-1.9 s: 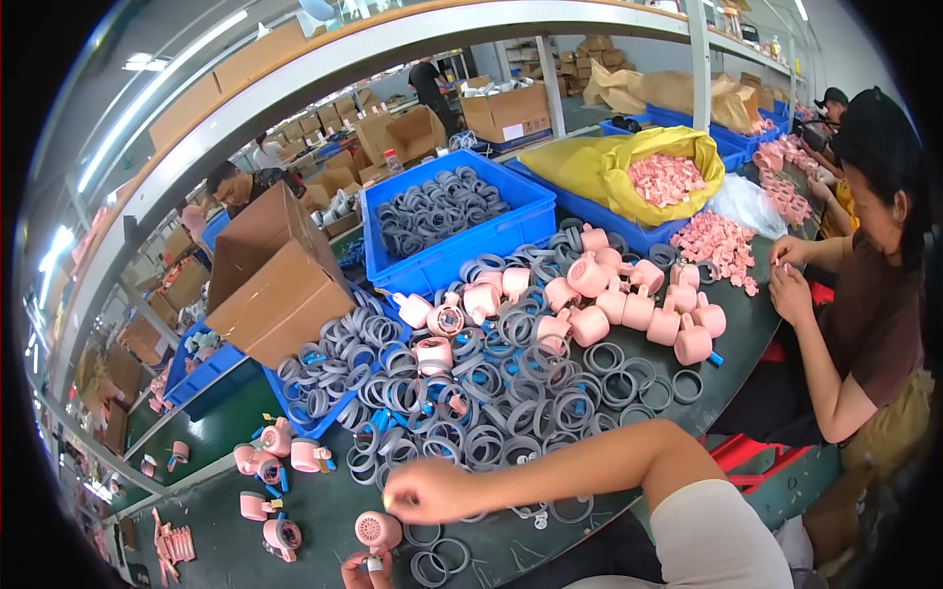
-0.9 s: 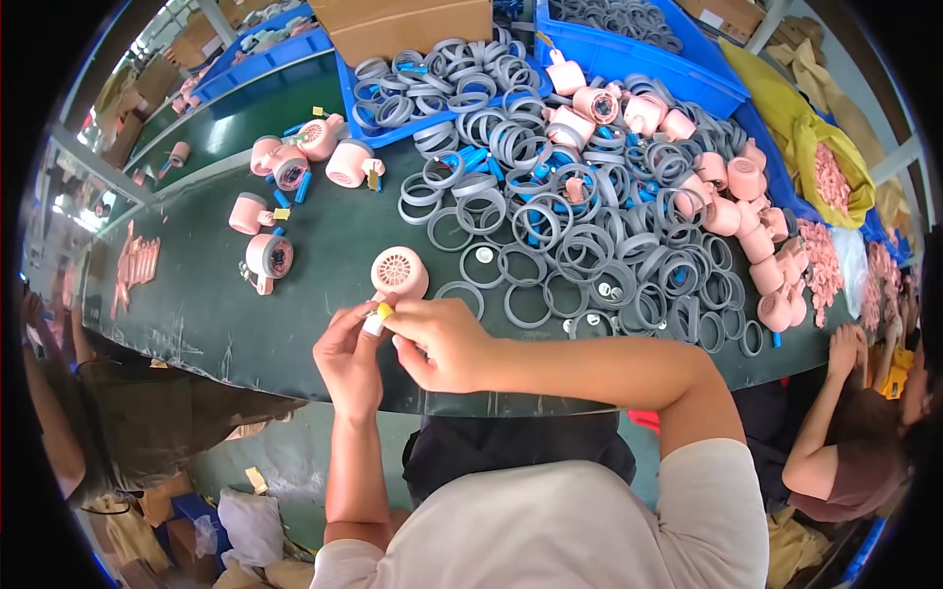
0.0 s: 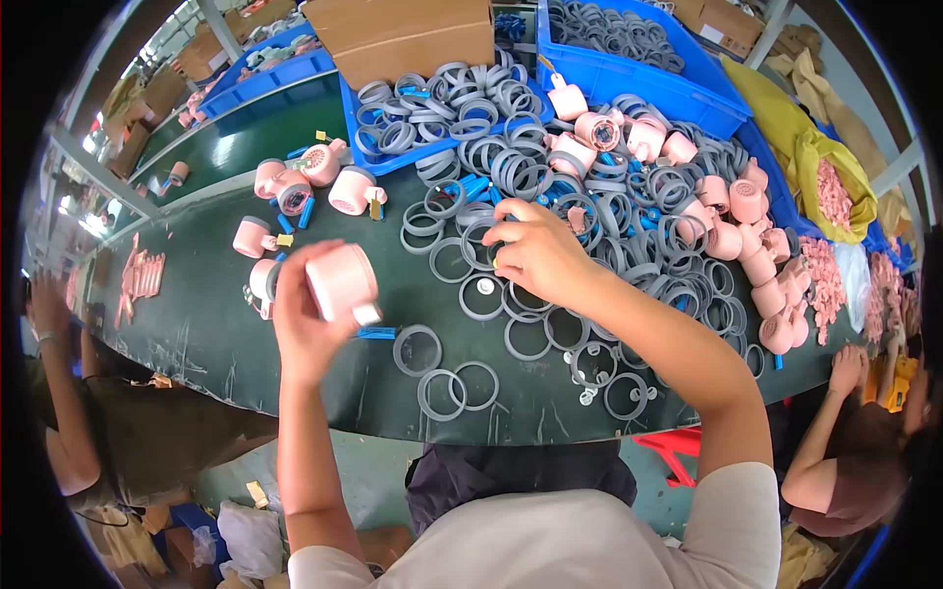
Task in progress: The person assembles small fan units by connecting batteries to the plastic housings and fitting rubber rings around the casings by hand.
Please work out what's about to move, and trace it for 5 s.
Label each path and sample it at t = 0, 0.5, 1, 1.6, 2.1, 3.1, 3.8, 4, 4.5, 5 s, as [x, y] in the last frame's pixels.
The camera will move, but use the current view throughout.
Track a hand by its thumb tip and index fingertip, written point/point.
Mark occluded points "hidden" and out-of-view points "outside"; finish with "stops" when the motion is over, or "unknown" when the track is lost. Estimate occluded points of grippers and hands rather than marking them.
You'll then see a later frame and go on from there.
pink fan housing: [340, 281] [445, 294] [356, 267] [349, 373] [359, 394] [360, 399] [285, 211] [275, 224] stops
pink fan housing: [570, 155] [570, 155] [570, 155] [570, 155] [570, 155] [570, 155] [562, 152] [566, 151] [440, 289] [353, 352]
gray rubber ring: hidden [472, 227] [468, 188] [338, 386] [369, 414] [365, 401] [284, 198] [271, 220] stops
blue battery with wires: [376, 334] hidden hidden [392, 511] [389, 493] [402, 462] [317, 252] [319, 240] stops
left hand: [374, 312]/[331, 252] [437, 307]/[469, 268] [370, 306]/[351, 237] [281, 386]/[306, 347] [386, 468]/[311, 352] [401, 447]/[335, 365] [321, 267]/[313, 223] [363, 354]/[358, 326] [304, 408]/[342, 290] [364, 383]/[336, 314]
right hand: [502, 276]/[505, 268] [496, 270]/[492, 257] [473, 188]/[450, 166] [311, 384]/[288, 360] [347, 419]/[323, 393] [330, 407]/[314, 343] [558, 148]/[578, 147] [556, 137]/[580, 145] [452, 307]/[453, 252] [475, 235]/[483, 228]

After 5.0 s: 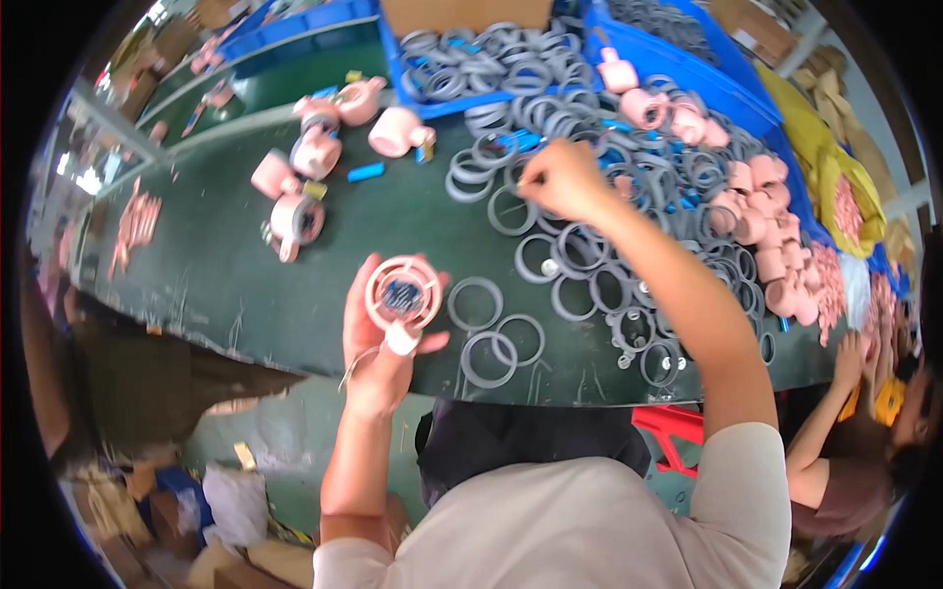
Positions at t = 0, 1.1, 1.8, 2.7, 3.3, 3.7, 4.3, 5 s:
pink fan housing: [402, 293] [450, 274] [468, 315] [384, 266] [395, 274] [327, 232] [251, 163] [251, 163]
pink fan housing: [688, 122] [688, 122] [688, 122] [688, 122] [688, 122] [688, 122] [716, 119] [392, 276]
gray rubber ring: [514, 208] [466, 293] [478, 327] [400, 261] [395, 258] hidden hidden [249, 172]
blue battery with wires: hidden hidden hidden [582, 162] [454, 280] [363, 209] [284, 142] hidden
left hand: [418, 327]/[384, 251] [483, 340]/[411, 238] [497, 374]/[436, 266] [388, 329]/[392, 301] [401, 281]/[398, 258] [308, 202]/[307, 182] [310, 203]/[311, 169] [418, 290]/[373, 237]
right hand: [527, 189]/[535, 184] [470, 281]/[475, 248] [461, 277]/[471, 234] [571, 112]/[563, 113] [423, 272]/[423, 267] [454, 204]/[440, 168] [703, 99]/[724, 107] [607, 173]/[615, 166]

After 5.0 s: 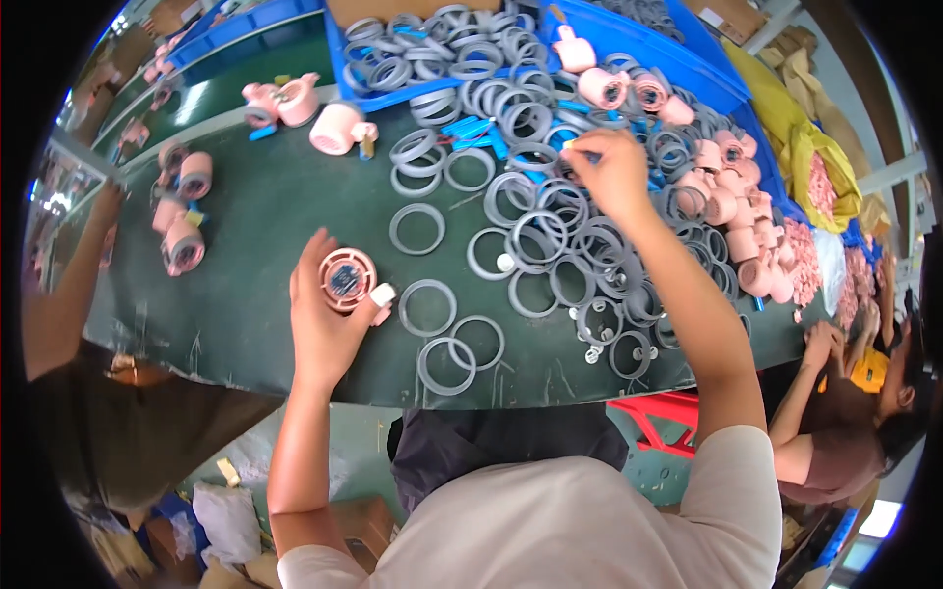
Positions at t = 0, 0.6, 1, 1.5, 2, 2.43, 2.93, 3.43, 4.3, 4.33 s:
pink fan housing: [348, 278] [339, 265] [342, 266] [343, 271] [347, 266] [300, 261] [347, 281] [353, 282] [298, 213] [282, 207]
gray rubber ring: hidden hidden hidden hidden [521, 198] [455, 175] [354, 308] [357, 311] [304, 212] [288, 205]
gray rubber ring: [446, 365] [446, 365] [446, 365] [446, 365] [446, 365] [446, 365] [446, 365] [446, 365] [389, 345] [363, 334]
blue battery with wires: hidden [624, 69] [571, 137] [487, 252] [413, 358] [403, 343] [403, 370] [399, 371] [367, 328] [337, 317]
left hand: [375, 292]/[324, 239] [328, 337]/[327, 314] [358, 313]/[350, 291] [359, 318]/[358, 303] [372, 283]/[317, 238] [346, 276]/[280, 228] [403, 342]/[318, 228] [405, 356]/[323, 226] [332, 244]/[310, 184] [303, 230]/[281, 174]
right hand: [572, 156]/[581, 149] [629, 45]/[620, 38] [383, 290]/[377, 286] [391, 332]/[390, 322] [536, 162]/[548, 152] [485, 143]/[450, 144] [390, 285]/[359, 249] [399, 288]/[368, 248] [428, 137]/[431, 129] [500, 92]/[508, 78]

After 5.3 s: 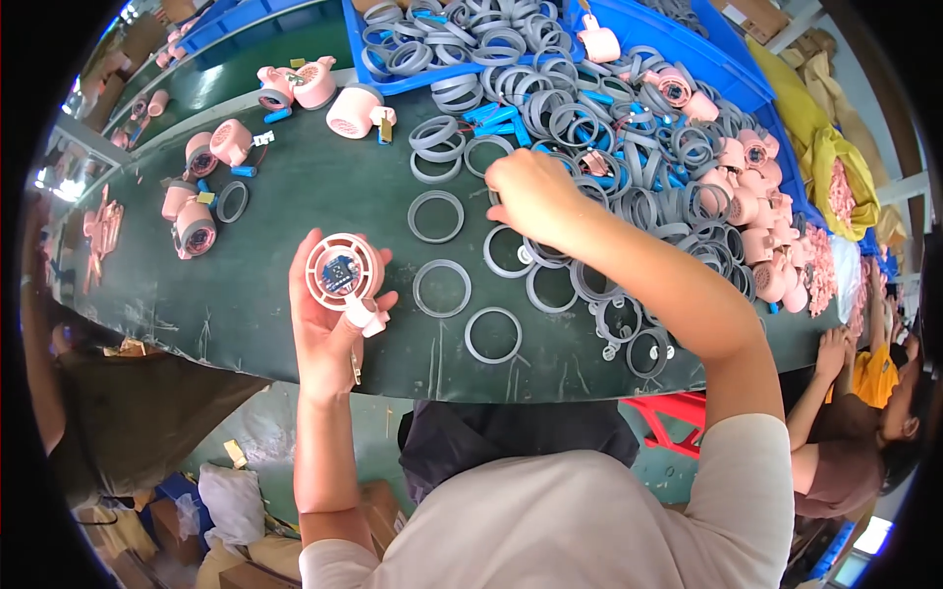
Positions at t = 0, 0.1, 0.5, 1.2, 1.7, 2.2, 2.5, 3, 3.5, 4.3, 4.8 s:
pink fan housing: [343, 272] [345, 275] [384, 266] [417, 286] [412, 299] [428, 311] [365, 266] [363, 237] [380, 243] [291, 176] [251, 146]
gray rubber ring: [516, 199] [527, 191] [530, 123] [400, 336] [404, 341] [430, 311] [370, 262] [361, 232] [383, 230] [301, 170] [263, 142]
blue battery with wires: hidden hidden hidden hidden hidden hidden [500, 118] [541, 97] [434, 293] [296, 215] [229, 176]
left hand: [371, 300]/[316, 233] [372, 303]/[316, 233] [366, 278]/[352, 226] [454, 381]/[364, 225] [453, 394]/[375, 230] [462, 355]/[424, 266] [401, 296]/[356, 240] [371, 332]/[346, 296] [364, 301]/[347, 277] [327, 225]/[325, 205] [355, 291]/[360, 253]
right hand: [499, 213]/[507, 197] [514, 212]/[514, 195] [540, 123]/[536, 97] [426, 319]/[412, 268] [422, 315]/[396, 276] [388, 289]/[406, 280] [500, 108]/[524, 111] [539, 56]/[515, 59] [396, 273]/[396, 268] [380, 257]/[371, 241] [651, 85]/[665, 65]

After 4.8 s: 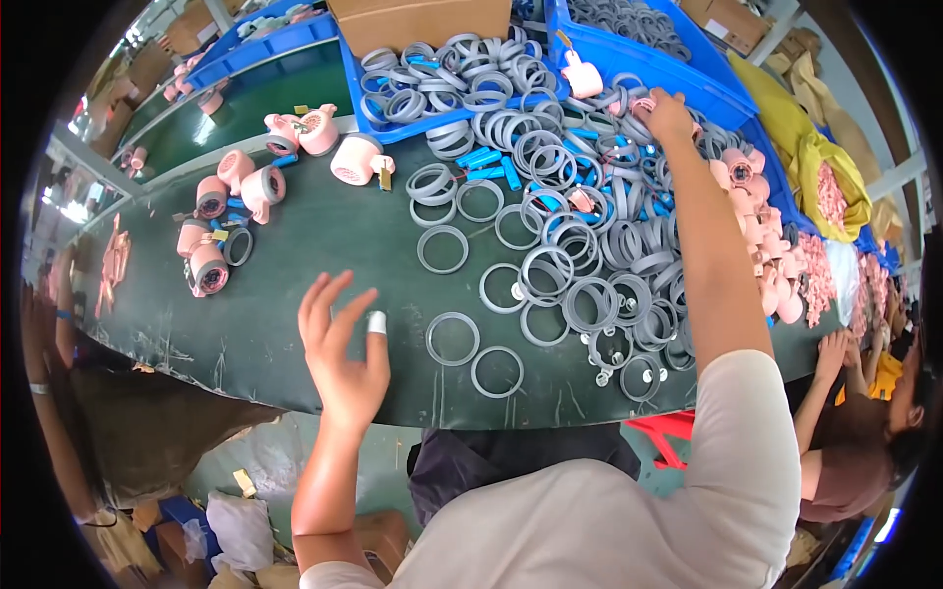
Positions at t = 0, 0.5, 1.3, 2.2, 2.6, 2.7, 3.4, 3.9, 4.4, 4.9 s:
pink fan housing: [644, 107] [440, 288] [402, 305] [392, 323] [409, 310] [409, 310] [392, 282] [392, 307] [401, 326] [443, 298]
gray rubber ring: hidden hidden [510, 236] [510, 236] [510, 236] [507, 236] [449, 290] [398, 317] [414, 336] [436, 300]
blue battery with wires: hidden hidden [528, 185] [477, 265] [447, 313] [447, 313] hidden hidden hidden hidden
left hand: [363, 326]/[367, 292] [406, 291]/[390, 251] [396, 317]/[385, 282] [374, 301]/[376, 280] [350, 346]/[347, 308] [400, 328]/[372, 280] [413, 310]/[372, 259] [442, 358]/[379, 245] [458, 379]/[387, 263] [468, 327]/[435, 248]
right hand: [638, 114]/[650, 92] [443, 262]/[436, 237] [530, 141]/[522, 141] [400, 316]/[388, 296] [496, 199]/[498, 184] [483, 214]/[486, 197] [482, 317]/[470, 312] [408, 289]/[384, 262] [424, 310]/[402, 289] [400, 259]/[416, 269]

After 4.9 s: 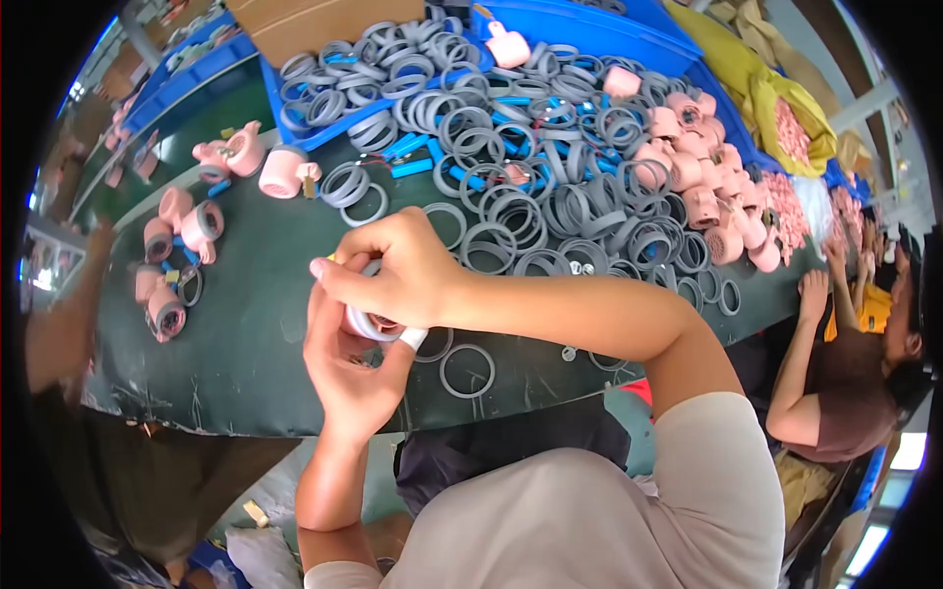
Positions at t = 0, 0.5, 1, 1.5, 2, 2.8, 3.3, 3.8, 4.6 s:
pink fan housing: [376, 305] [191, 260] stops
pink fan housing: [651, 165] [648, 153] [415, 360] [315, 330] [368, 330] [361, 345] [352, 359] [368, 325] [294, 298]
gray rubber ring: [379, 305] [281, 278] [202, 253] stops
gray rubber ring: hidden hidden hidden [494, 131] [376, 335] [353, 374] [352, 388] [371, 329] [298, 290]
left hand: [407, 330]/[357, 255] [236, 266]/[211, 221] [432, 357]/[415, 341] [358, 351]/[301, 285] [418, 369]/[349, 273] [428, 413]/[335, 295] [430, 420]/[342, 306] [409, 342]/[350, 286] [321, 315]/[279, 278]
right hand: [321, 276]/[342, 281] [636, 165]/[642, 127] [449, 362]/[422, 311] [483, 148]/[500, 142] [365, 331]/[336, 292] [364, 405]/[331, 357] [377, 410]/[366, 369] [314, 304]/[342, 307] [520, 126]/[544, 130]

